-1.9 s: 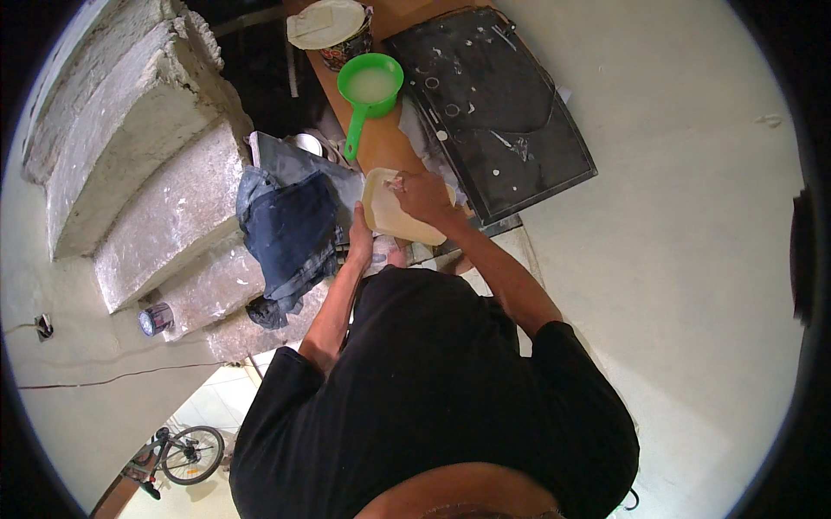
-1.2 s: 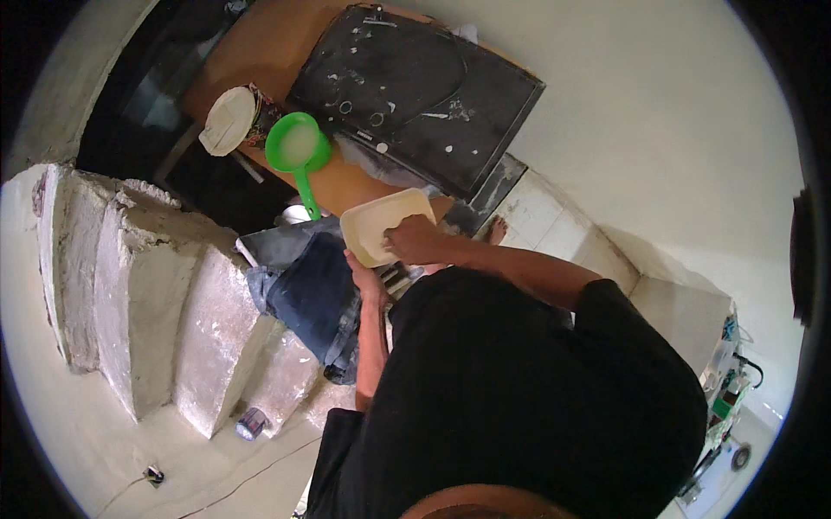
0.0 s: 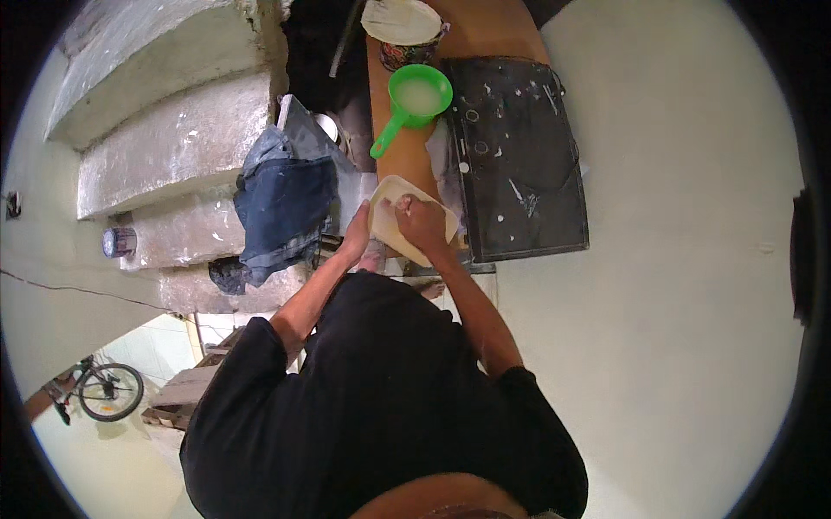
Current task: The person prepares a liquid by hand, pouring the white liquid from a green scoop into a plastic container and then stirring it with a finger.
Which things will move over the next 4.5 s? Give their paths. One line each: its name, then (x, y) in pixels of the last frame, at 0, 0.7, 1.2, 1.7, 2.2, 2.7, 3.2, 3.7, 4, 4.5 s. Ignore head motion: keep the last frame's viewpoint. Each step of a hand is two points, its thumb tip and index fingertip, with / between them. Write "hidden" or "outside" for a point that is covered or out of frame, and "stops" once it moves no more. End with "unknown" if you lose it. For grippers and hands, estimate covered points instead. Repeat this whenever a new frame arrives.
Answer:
small stirring brush: (397, 205) (417, 238) (404, 201) (417, 239) (395, 200) (423, 231) (384, 209) (424, 224) (401, 235) (406, 196)
right hand: (396, 206)/(404, 205) (423, 240)/(427, 236) (409, 200)/(413, 203) (420, 237)/(425, 238) (398, 198)/(404, 204) (427, 237)/(431, 235) (384, 212)/(389, 213) (425, 229)/(432, 227) (401, 237)/(407, 235) (404, 203)/(410, 203)

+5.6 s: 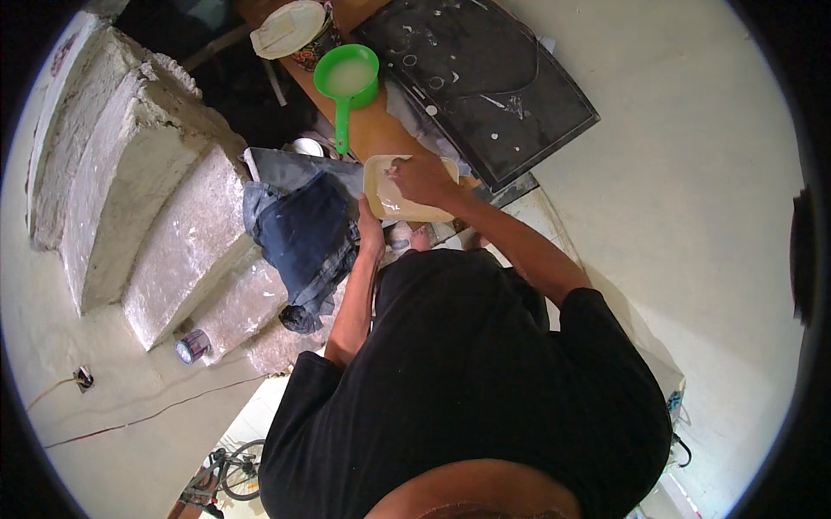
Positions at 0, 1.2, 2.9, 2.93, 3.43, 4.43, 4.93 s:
small stirring brush: (391, 171) (407, 172) (382, 196) (381, 193) (426, 193) (424, 191) (386, 195)
right hand: (394, 179)/(397, 174) (407, 174)/(412, 170) (382, 196)/(387, 193) (382, 192)/(387, 190) (432, 193)/(437, 189) (426, 191)/(435, 189) (388, 195)/(395, 193)

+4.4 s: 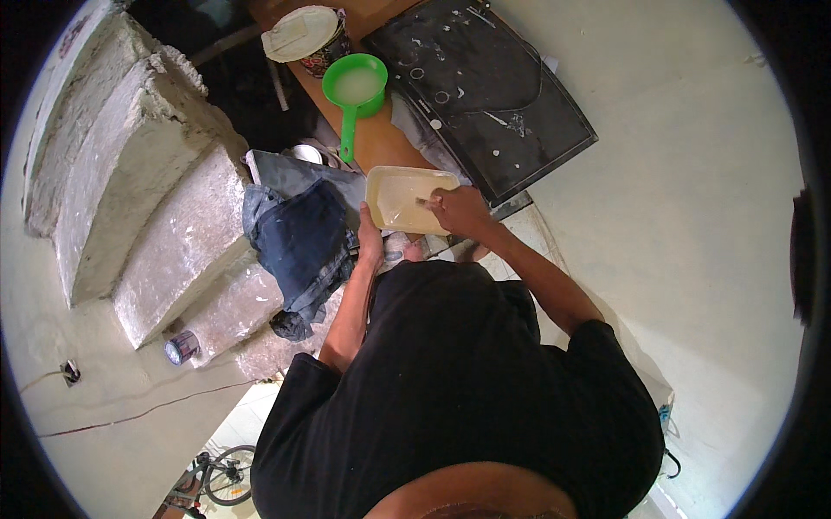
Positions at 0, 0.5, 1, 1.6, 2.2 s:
small stirring brush: (426, 202) (388, 205) (426, 196) (392, 190) (424, 214)
right hand: (428, 203)/(436, 201) (390, 204)/(397, 203) (430, 199)/(435, 193) (393, 194)/(398, 189) (430, 212)/(431, 205)

